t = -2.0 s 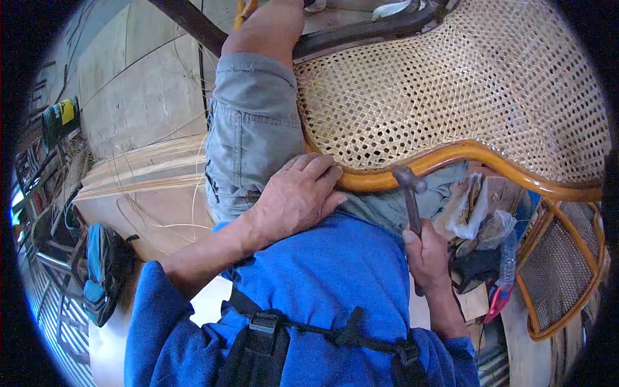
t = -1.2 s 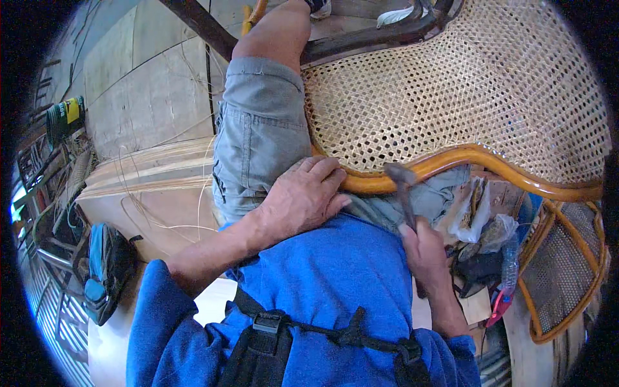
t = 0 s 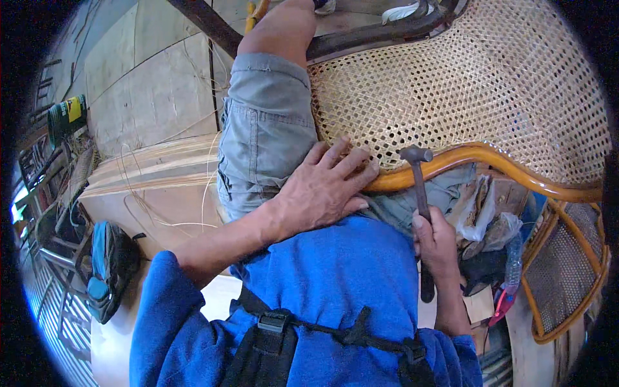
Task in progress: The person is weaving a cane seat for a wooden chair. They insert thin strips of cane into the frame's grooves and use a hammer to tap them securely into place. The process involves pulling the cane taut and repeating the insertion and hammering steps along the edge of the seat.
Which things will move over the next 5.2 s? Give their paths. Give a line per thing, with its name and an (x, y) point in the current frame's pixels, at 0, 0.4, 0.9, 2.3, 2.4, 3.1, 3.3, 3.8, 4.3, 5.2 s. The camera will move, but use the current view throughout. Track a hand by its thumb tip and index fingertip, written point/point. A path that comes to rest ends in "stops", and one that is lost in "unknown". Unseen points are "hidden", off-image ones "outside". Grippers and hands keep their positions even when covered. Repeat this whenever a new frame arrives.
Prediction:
ball-peen hammer: (424, 211) (422, 203) (421, 204) (405, 208) (407, 208) (405, 209) (401, 207) (406, 202) (462, 228) (446, 227)
wooden chair with woven cane seat: (459, 89) (447, 89) (441, 87) (449, 85) (449, 84) (451, 84) (452, 83) (456, 83) (465, 79) (468, 61)
left hand: (363, 204)/(374, 167) (320, 186)/(323, 176) (324, 184)/(328, 176) (325, 185)/(330, 172) (324, 185)/(329, 173) (325, 186)/(328, 173) (323, 186)/(328, 172) (326, 187)/(330, 172) (322, 189)/(329, 175) (385, 173)/(409, 142)
right hand: (415, 218)/(418, 221) (424, 218)/(429, 219) (421, 222)/(429, 219) (404, 223)/(416, 220) (407, 223)/(417, 222) (405, 223)/(415, 224) (400, 219)/(411, 218) (406, 215)/(416, 219) (449, 232)/(445, 236) (460, 225)/(459, 220)

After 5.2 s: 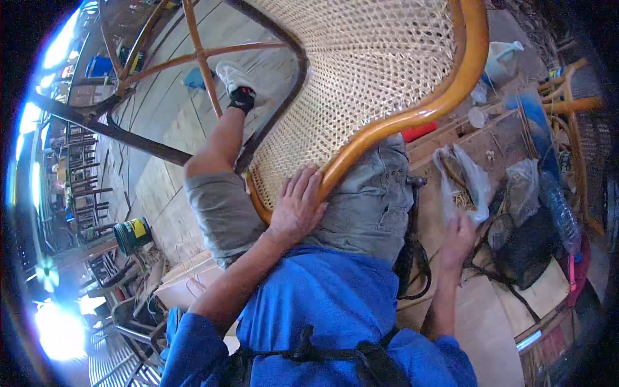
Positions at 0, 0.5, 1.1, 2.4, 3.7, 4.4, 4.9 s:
metal cutting shears: (420, 271) (420, 271) (420, 271) (420, 271) (420, 271) (440, 268) (411, 264)
small cane peg: hidden hidden hidden (429, 189) (390, 195) (389, 193) (386, 191)
left hand: (322, 206)/(318, 172) (308, 206)/(312, 174) (314, 203)/(312, 180) (428, 190)/(429, 200) (388, 202)/(392, 200) (387, 197)/(385, 198) (386, 196)/(385, 198)
right hand: (454, 215)/(455, 211) (469, 204)/(470, 193) (486, 203)/(488, 195) (429, 200)/(432, 191) (452, 252)/(455, 248) (438, 271)/(445, 264) (405, 258)/(409, 253)

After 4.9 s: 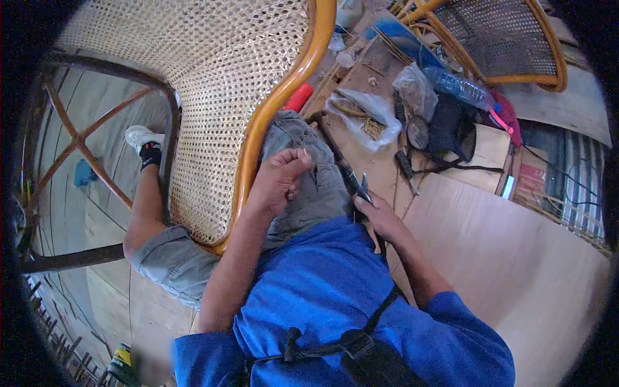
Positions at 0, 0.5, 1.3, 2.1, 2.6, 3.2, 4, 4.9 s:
metal cutting shears: (368, 201) (331, 172) (332, 171) (341, 203) stops
small cane peg: (307, 155) (315, 156) (325, 152) (315, 144) (287, 123) (255, 101) (255, 100) hidden
left hand: (309, 158)/(309, 162) (316, 159)/(317, 160) (324, 156)/(323, 157) (318, 151)/(315, 144) (262, 109)/(260, 107) (256, 106)/(257, 101) (259, 100)/(255, 97) (275, 89)/(280, 85)
right hand: (358, 201)/(357, 198) (326, 171)/(339, 175) (332, 165)/(339, 169) (320, 144)/(316, 140) (277, 125)/(274, 119) (254, 128)/(246, 126) (257, 127)/(249, 127) (256, 128)/(253, 126)

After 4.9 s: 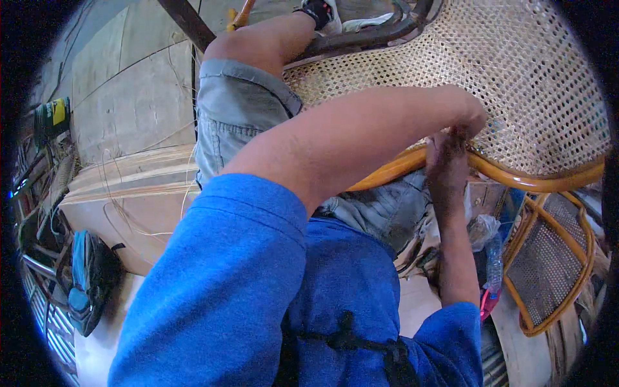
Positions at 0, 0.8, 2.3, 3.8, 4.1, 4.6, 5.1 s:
ball-peen hammer: hidden hidden (465, 218) (432, 204) (438, 220) hidden hidden
left hand: (457, 133)/(457, 133) (456, 139)/(460, 131) (447, 140)/(448, 139) (446, 139)/(446, 135) (463, 121)/(450, 119) (421, 83)/(464, 131) (438, 126)/(452, 151)
right hand: (434, 143)/(436, 139) (435, 145)/(437, 139) (452, 227)/(449, 223) (429, 209)/(420, 213) (427, 230)/(421, 234) (453, 202)/(460, 193) (435, 168)/(436, 160)

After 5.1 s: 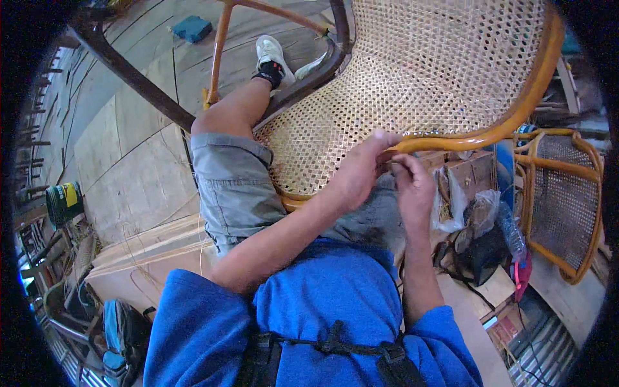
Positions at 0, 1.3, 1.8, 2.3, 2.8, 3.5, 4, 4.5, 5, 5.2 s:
small cane peg: (389, 160) (392, 144) (391, 143) (430, 155) (408, 140) (404, 128) (400, 127) hidden hidden hidden
left hand: (375, 128)/(401, 144) (394, 201)/(394, 196) (393, 201)/(393, 195) (395, 129)/(393, 124) (403, 137)/(406, 132) (401, 132)/(405, 127) (408, 129)/(401, 129) (415, 130)/(411, 128) (417, 128)/(423, 127) (416, 128)/(421, 124)
right hand: (396, 165)/(395, 159) (396, 145)/(395, 141) (395, 142)/(394, 139) (438, 154)/(435, 153) (412, 148)/(409, 141) (402, 142)/(397, 135) (397, 143)/(397, 136) (392, 140)/(391, 128) (407, 150)/(402, 137) (406, 148)/(401, 136)

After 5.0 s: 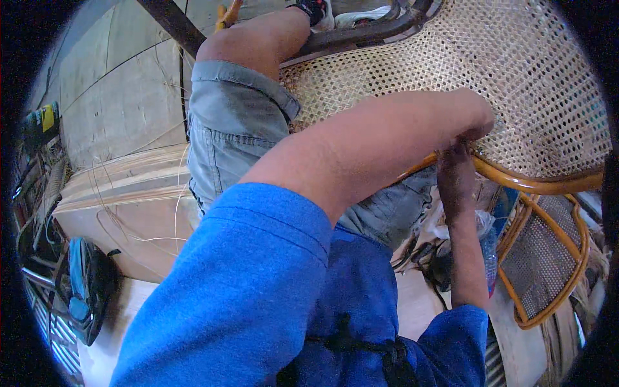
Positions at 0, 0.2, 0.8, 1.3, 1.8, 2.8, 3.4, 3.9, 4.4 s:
ball-peen hammer: hidden hidden hidden hidden (434, 246) (447, 197) (443, 200) (434, 199) (456, 211)
wooden chair with woven cane seat: (462, 72) (462, 72) (462, 72) (462, 72) (462, 72) (462, 72) (462, 72) (462, 72) (458, 92)
left hand: (460, 136)/(464, 135) (460, 135)/(463, 132) (458, 130)/(453, 124) (452, 142)/(445, 137) (442, 138)/(445, 137) (442, 138)/(445, 135) (443, 142)/(451, 142) (442, 141)/(447, 139) (429, 140)/(419, 94)
right hand: (441, 152)/(441, 137) (441, 150)/(440, 134) (437, 136)/(434, 126) (406, 224)/(414, 215) (445, 234)/(452, 225) (439, 199)/(440, 199) (438, 205)/(437, 205) (432, 201)/(433, 199) (444, 215)/(447, 211)

